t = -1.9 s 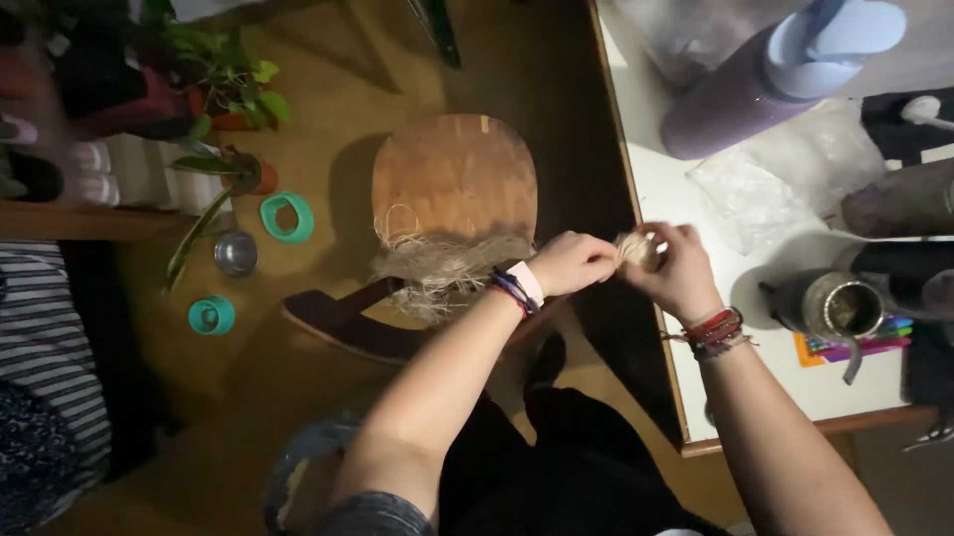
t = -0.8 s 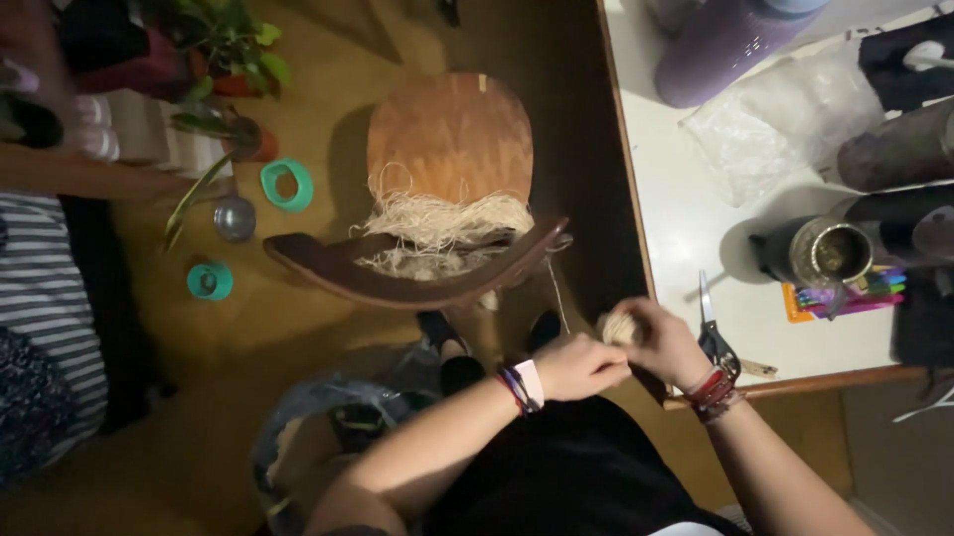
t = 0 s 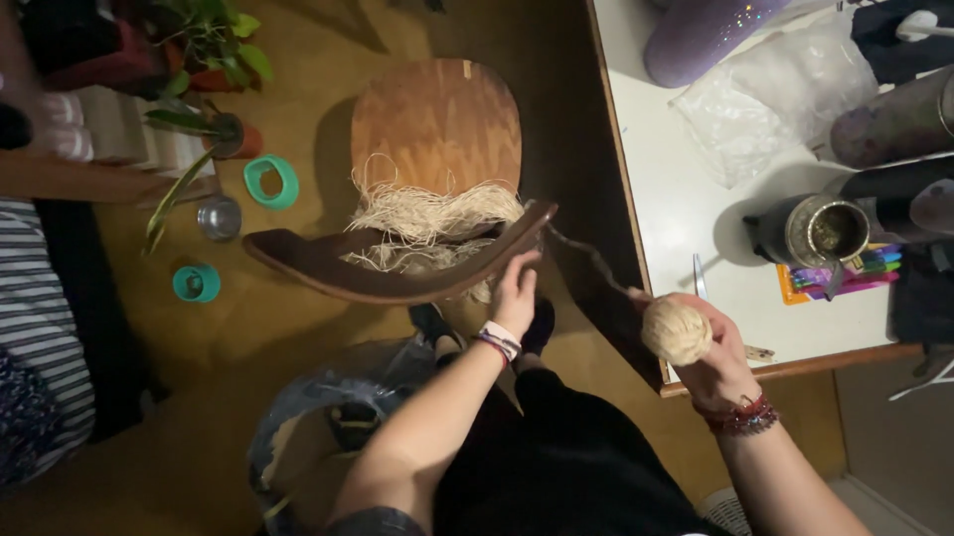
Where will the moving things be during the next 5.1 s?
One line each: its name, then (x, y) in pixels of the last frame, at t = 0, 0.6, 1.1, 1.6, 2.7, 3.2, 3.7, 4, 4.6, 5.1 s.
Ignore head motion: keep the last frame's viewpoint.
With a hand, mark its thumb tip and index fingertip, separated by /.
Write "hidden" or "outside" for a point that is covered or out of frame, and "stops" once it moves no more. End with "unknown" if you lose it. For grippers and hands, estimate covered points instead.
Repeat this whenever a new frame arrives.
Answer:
ball of beige twine: (677, 331) (703, 370) (706, 374) (665, 346) (577, 314) (588, 299) (560, 285) (559, 290) (583, 292) (573, 289)
left hand: (530, 274)/(535, 258) (526, 251)/(529, 238) (499, 240)/(510, 229) (525, 260)/(532, 258) (544, 266)/(537, 260) (536, 257)/(540, 260) (538, 264)/(535, 264) (544, 270)/(535, 267) (538, 269)/(537, 273) (546, 271)/(542, 274)
right hand: (686, 335)/(659, 292) (717, 378)/(690, 347) (704, 389)/(688, 352) (654, 359)/(656, 321) (570, 318)/(551, 294) (579, 313)/(569, 284) (560, 276)/(539, 267) (558, 284)/(536, 267) (590, 287)/(563, 267) (580, 282)/(542, 265)

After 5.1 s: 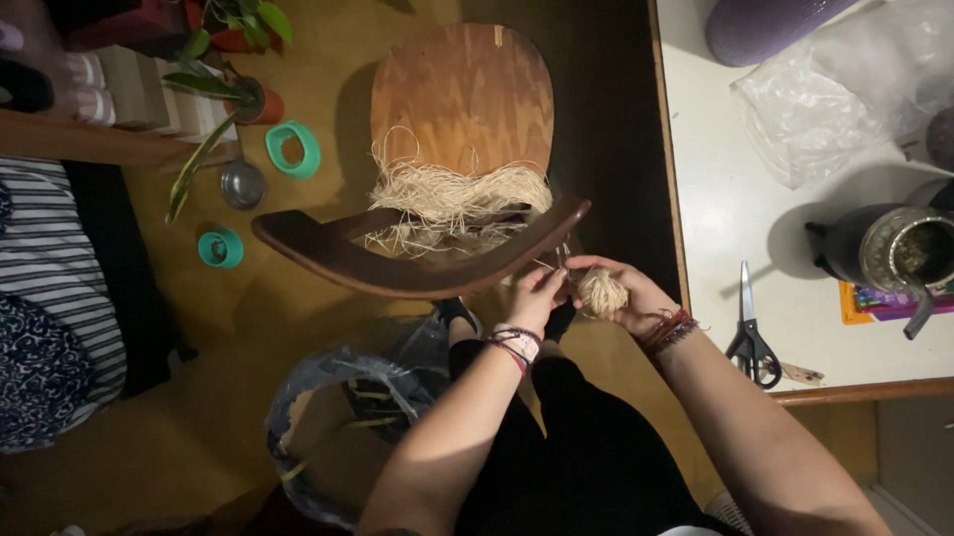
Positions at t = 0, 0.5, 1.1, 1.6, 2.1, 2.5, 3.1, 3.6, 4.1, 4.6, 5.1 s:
ball of beige twine: (601, 292) (636, 301) (638, 331) (647, 335) (615, 330) (605, 339) (611, 356) (604, 376) (634, 391) (494, 365) (302, 332)
left hand: (572, 266)/(567, 268) (549, 263)/(554, 271) (546, 304)/(548, 302) (613, 355)/(628, 287) (616, 402)/(602, 299) (606, 380)/(592, 310) (611, 371)/(619, 299) (603, 352)/(614, 357) (603, 399)/(606, 403) (487, 420)/(509, 411) (291, 300)/(301, 293)
right hand: (609, 285)/(568, 263) (644, 291)/(602, 268) (648, 334)/(614, 306) (660, 332)/(643, 296) (631, 326)/(611, 286) (609, 340)/(647, 279) (626, 355)/(598, 311) (613, 408)/(602, 351) (637, 428)/(636, 353) (487, 409)/(485, 336) (314, 371)/(291, 298)

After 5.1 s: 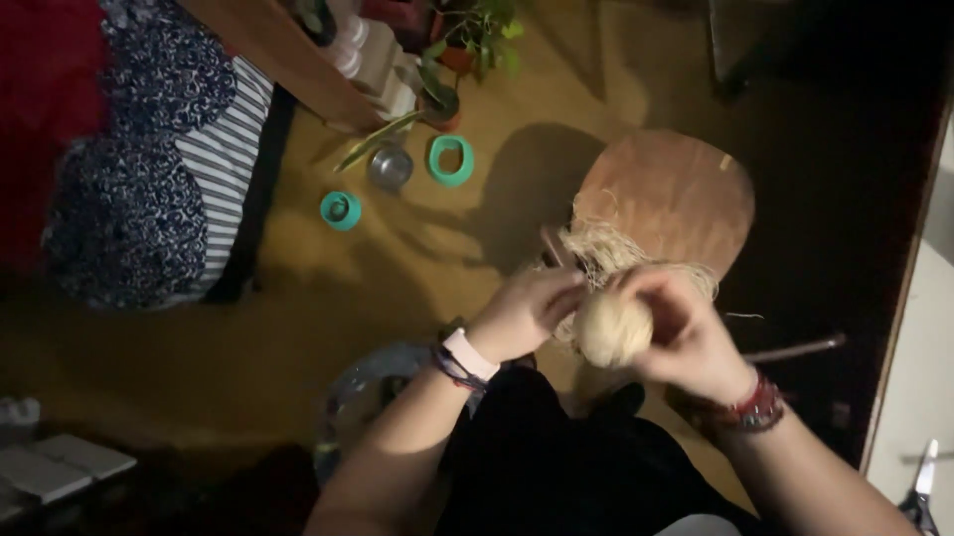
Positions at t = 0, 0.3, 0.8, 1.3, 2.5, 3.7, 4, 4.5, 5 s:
ball of beige twine: (613, 328) (580, 258) (661, 244) (824, 268) (884, 451) (897, 485) (860, 452) (853, 415) (855, 366)
left hand: (583, 296)/(590, 293) (574, 209)/(585, 212) (654, 202)/(670, 216) (773, 251)/(744, 270) (910, 408)/(912, 418) (897, 429)/(883, 441) (880, 454)/(899, 450) (844, 448)/(825, 450) (777, 308)/(790, 306)
right hand: (610, 364)/(613, 296) (596, 285)/(586, 234) (661, 261)/(678, 217) (817, 281)/(859, 258) (880, 482)/(890, 424) (905, 511)/(915, 464) (838, 474)/(859, 423) (847, 434)/(876, 400) (873, 372)/(865, 340)

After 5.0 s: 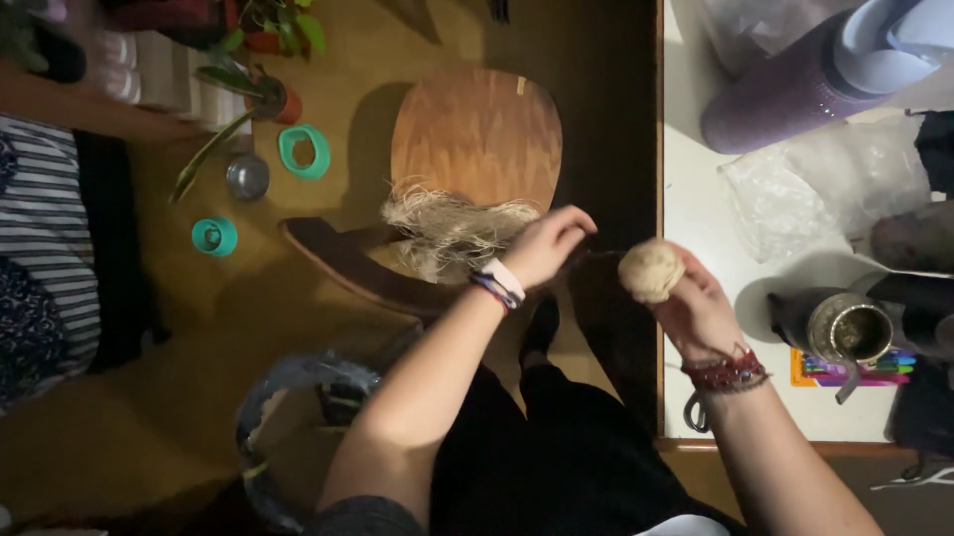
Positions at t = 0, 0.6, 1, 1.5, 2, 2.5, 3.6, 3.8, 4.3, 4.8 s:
ball of beige twine: (651, 271) (644, 176) (596, 176) (514, 166) (499, 168) (496, 174) (687, 342) (628, 377) (476, 391) (369, 289)
left hand: (582, 231)/(594, 225) (549, 235)/(553, 235) (529, 193)/(529, 193) (495, 155)/(454, 165) (524, 196)/(510, 133) (514, 198)/(513, 162) (682, 367)/(662, 364) (616, 368)/(614, 378) (453, 382)/(452, 391) (319, 286)/(310, 299)
right hand: (664, 274)/(658, 242) (642, 173)/(657, 154) (598, 177)/(608, 161) (512, 162)/(517, 159) (505, 176)/(507, 175) (577, 156)/(565, 155) (669, 356)/(695, 312) (621, 397)/(618, 348) (479, 414)/(460, 368) (364, 320)/(357, 277)

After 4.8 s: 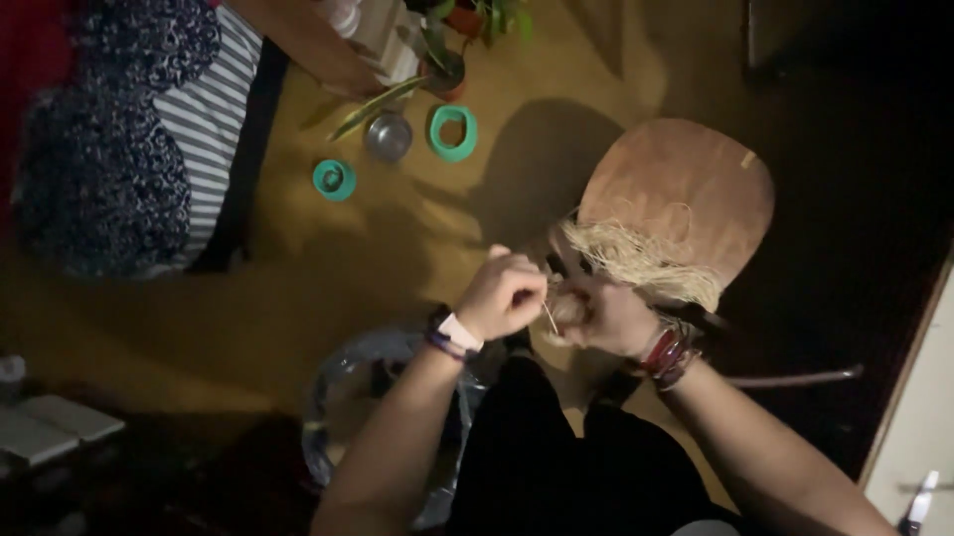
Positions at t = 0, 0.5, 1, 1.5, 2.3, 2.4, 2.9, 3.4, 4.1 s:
ball of beige twine: (565, 310) (625, 230) (713, 280) (848, 371) (806, 445) (760, 467) (695, 426) (576, 302) (608, 256)
left hand: (547, 297)/(535, 307) (602, 210)/(607, 216) (725, 243)/(697, 262) (867, 315)/(847, 328) (790, 472)/(784, 485) (789, 439)/(782, 449) (717, 378)/(714, 392) (567, 299)/(572, 286) (614, 211)/(600, 220)
right hand: (552, 339)/(552, 293) (618, 238)/(636, 215) (712, 307)/(731, 267) (849, 399)/(871, 352) (795, 466)/(834, 435) (749, 495)/(774, 447) (693, 461)/(707, 384) (576, 328)/(583, 269) (621, 283)/(609, 233)

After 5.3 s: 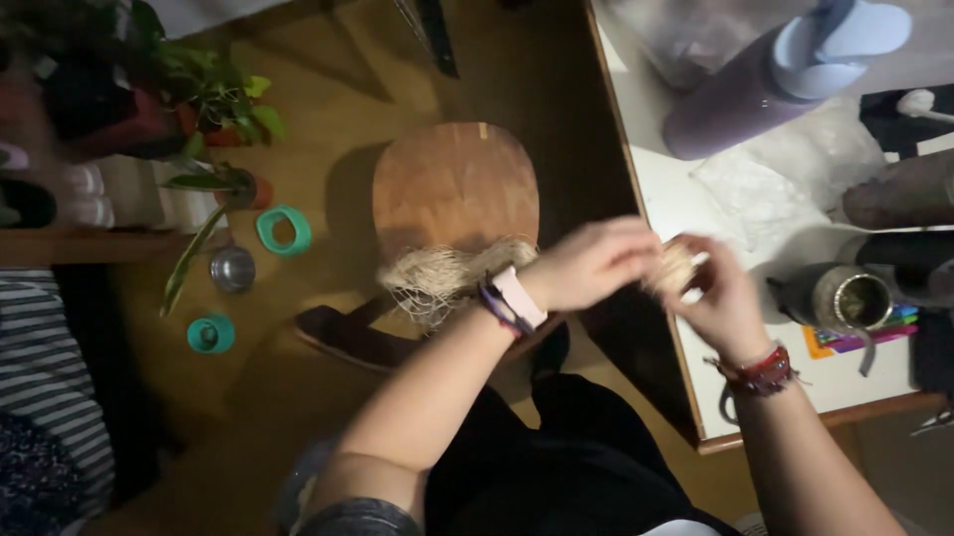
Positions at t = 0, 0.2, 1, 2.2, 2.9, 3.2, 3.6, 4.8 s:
ball of beige twine: (671, 270) (716, 283) (579, 372) (332, 321) (428, 268) (469, 235) (506, 304) (754, 284)
left hand: (656, 257)/(663, 270) (679, 289)/(679, 291) (545, 351)/(555, 334) (317, 328)/(327, 324) (397, 272)/(413, 267) (440, 285)/(450, 292) (514, 277)/(505, 281) (739, 360)/(738, 369)
right hand: (661, 294)/(689, 244) (707, 311)/(740, 258) (588, 415)/(579, 343) (342, 353)/(330, 294) (420, 292)/(424, 251) (453, 254)/(480, 202) (492, 313)/(488, 283) (738, 306)/(793, 268)

